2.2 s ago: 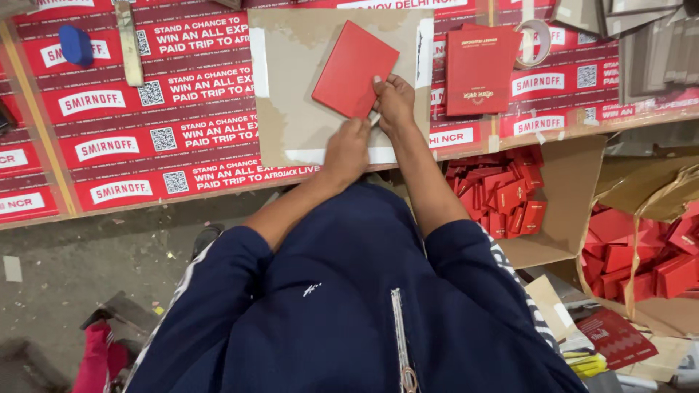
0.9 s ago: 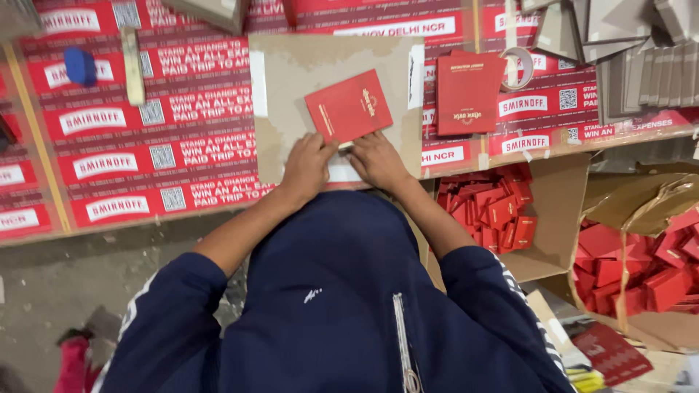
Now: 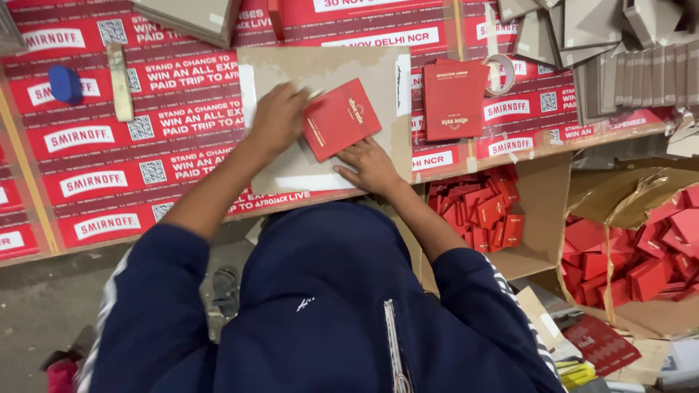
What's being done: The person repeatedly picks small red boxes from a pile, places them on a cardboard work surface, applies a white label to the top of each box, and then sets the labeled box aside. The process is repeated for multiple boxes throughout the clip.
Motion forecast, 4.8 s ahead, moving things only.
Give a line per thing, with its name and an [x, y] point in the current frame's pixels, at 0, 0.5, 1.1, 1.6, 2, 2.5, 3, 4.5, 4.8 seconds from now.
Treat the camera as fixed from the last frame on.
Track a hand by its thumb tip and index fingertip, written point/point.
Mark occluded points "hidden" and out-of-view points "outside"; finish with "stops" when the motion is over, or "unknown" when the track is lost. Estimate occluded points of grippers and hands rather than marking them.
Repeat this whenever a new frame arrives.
red box with gold lettering: [340, 119] [333, 116] [336, 118] [368, 116] [374, 119] [371, 122] [348, 137] [326, 130] [346, 128]
flat cream smoothing tool: [308, 96] [372, 146] [282, 130] [295, 113] [306, 97] [323, 74] [357, 150] [343, 130] [241, 69]
left hand: [300, 108]/[308, 91] [376, 135]/[380, 129] [299, 165]/[314, 160] [347, 106]/[359, 77] [396, 189]/[411, 173] [329, 80]/[331, 66] [366, 181]/[369, 139] [336, 143]/[342, 124] [244, 82]/[237, 55]
right hand: [336, 168]/[336, 152] [339, 177]/[339, 154] [337, 177]/[336, 149] [370, 137]/[376, 151] [376, 143]/[380, 152] [382, 135]/[380, 152] [347, 115]/[337, 122] [348, 159]/[344, 140] [362, 147]/[374, 133]

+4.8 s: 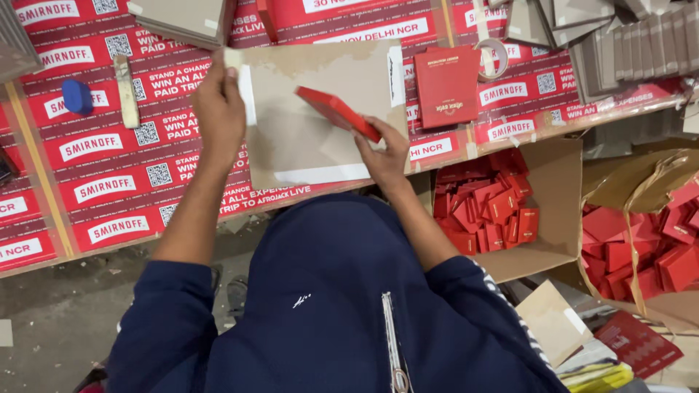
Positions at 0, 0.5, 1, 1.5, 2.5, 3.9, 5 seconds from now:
red box with gold lettering: [337, 114] [350, 108] [337, 107] [341, 105] [340, 109] [428, 163] [527, 233]
red box with gold lettering: [447, 86] [447, 86] [447, 86] [447, 86] [447, 86] [447, 86] [378, 106]
flat cream smoothing tool: [232, 61] [346, 100] [367, 119] [279, 48] hidden [339, 172] [318, 140]
left hand: [235, 74]/[227, 48] [337, 115]/[342, 86] [358, 131]/[364, 108] [281, 52]/[277, 31] [344, 68]/[354, 50] [331, 180]/[337, 171] [318, 137]/[315, 129]
right hand: [355, 132]/[366, 116] [351, 124]/[357, 109] [345, 122]/[344, 104] [343, 116]/[360, 89] [375, 91]/[362, 96] [459, 162]/[465, 153] [393, 127]/[394, 86]

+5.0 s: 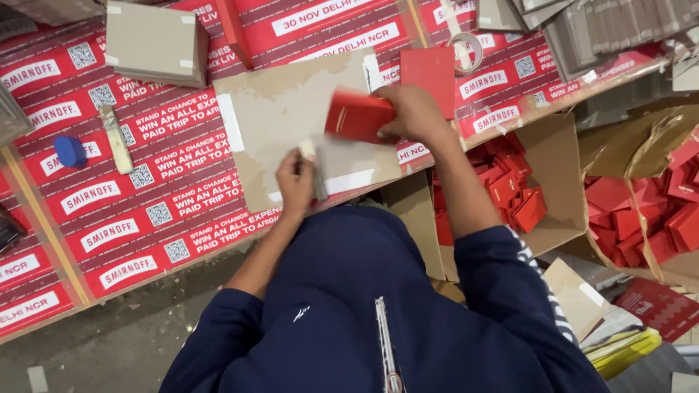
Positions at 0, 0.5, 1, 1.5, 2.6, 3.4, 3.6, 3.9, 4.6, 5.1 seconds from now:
red box with gold lettering: [362, 117] [322, 140] [324, 142] [323, 136] [315, 132] [314, 114] [319, 105] [331, 95] [327, 111] [328, 113]
flat cream smoothing tool: [309, 156] [292, 147] [316, 150] hidden hidden [342, 164] [303, 140] [249, 133] [322, 151] [271, 101]
left hand: [309, 154]/[304, 146] [299, 151]/[292, 151] [310, 154]/[315, 142] [321, 100]/[317, 95] [346, 120]/[351, 106] [333, 173]/[338, 158] [300, 154]/[298, 135] [252, 137]/[250, 131] [316, 166]/[319, 150] [284, 109]/[278, 105]
right hand: [380, 134]/[375, 94] [321, 138]/[338, 112] [334, 127]/[337, 121] [360, 101]/[337, 118] [383, 89]/[341, 110] [335, 106]/[336, 105] [337, 105]/[337, 104] [341, 130]/[339, 117] [325, 164]/[328, 153] [322, 167]/[322, 147]

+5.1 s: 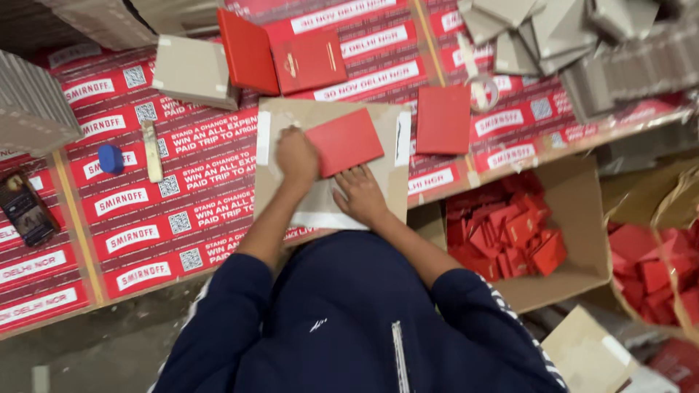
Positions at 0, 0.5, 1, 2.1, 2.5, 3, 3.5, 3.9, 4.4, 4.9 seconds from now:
red box with gold lettering: [344, 142] [354, 143] [356, 141] [331, 150] [340, 141] [343, 149] [351, 147] [333, 148] [325, 138] [346, 155]
flat cream smoothing tool: [293, 128] hidden hidden [352, 142] [364, 155] [346, 143] [324, 129] [304, 124] [309, 131] [316, 138]
left hand: [304, 135]/[299, 131] [390, 141]/[389, 131] [374, 180]/[385, 178] [347, 151]/[348, 138] [355, 167]/[358, 147] [319, 132]/[313, 135] [324, 140]/[320, 117] [305, 138]/[304, 131] [375, 180]/[378, 161] [315, 148]/[313, 127]
right hand: [335, 192]/[337, 173] [333, 199]/[336, 173] [333, 199]/[335, 172] [363, 172]/[369, 149] [362, 163]/[360, 160] [348, 165]/[347, 154] [348, 156]/[352, 139] [336, 157]/[335, 141] [328, 148]/[336, 130] [351, 146]/[339, 145]

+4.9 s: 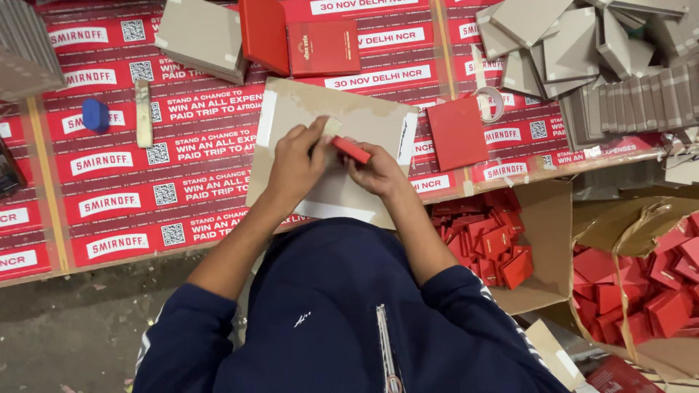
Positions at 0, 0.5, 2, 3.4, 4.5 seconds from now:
red box with gold lettering: [347, 150] [335, 136] [488, 184] hidden hidden
red box with gold lettering: [458, 133] [458, 133] [458, 133] [458, 133] [344, 152]
flat cream smoothing tool: [325, 128] [371, 144] [254, 139] [306, 146] [334, 156]
left hand: [323, 138]/[325, 117] [364, 162]/[365, 137] [252, 139]/[250, 129] [312, 146]/[309, 144] [328, 168]/[333, 160]
right hand: [354, 141]/[342, 139] [353, 131]/[345, 132] [498, 210]/[487, 190] [395, 145]/[409, 128] [356, 141]/[359, 138]

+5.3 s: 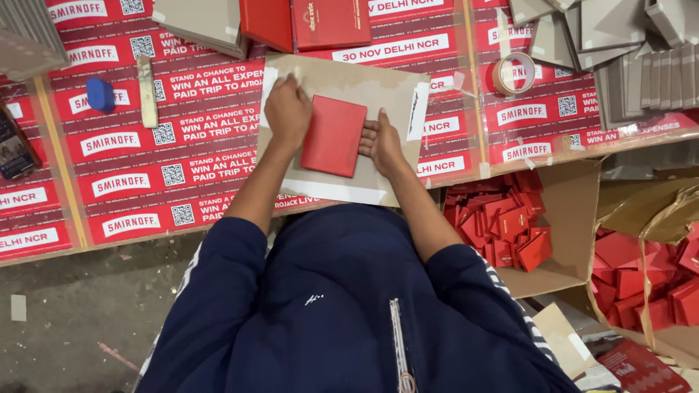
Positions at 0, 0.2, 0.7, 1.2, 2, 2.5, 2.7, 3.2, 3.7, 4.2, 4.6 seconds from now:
red box with gold lettering: [334, 136] [337, 137] [335, 130] [341, 107] [343, 130] [330, 133] [322, 127] [333, 119] [353, 117] [348, 113] [342, 114]
flat cream smoothing tool: [295, 77] [309, 108] [342, 180] [355, 155] [341, 122] [370, 144] [365, 137] [259, 83] [326, 104] [290, 73] hidden
left hand: [304, 88]/[305, 76] [351, 107]/[357, 97] [334, 184]/[344, 175] [346, 166]/[353, 151] [341, 126]/[341, 105] [365, 153]/[364, 135] [360, 143]/[361, 126] [260, 87]/[256, 85] [331, 115]/[326, 98] [290, 87]/[291, 54] [386, 157]/[392, 128]
right hand: [383, 102]/[353, 117] [399, 99]/[353, 117] [354, 118]/[356, 115] [364, 105]/[364, 106] [351, 117]/[342, 115] [364, 154]/[365, 127] [360, 147]/[359, 134] [354, 135]/[360, 124] [361, 131]/[368, 117] [354, 124]/[362, 119] [344, 126]/[358, 114]

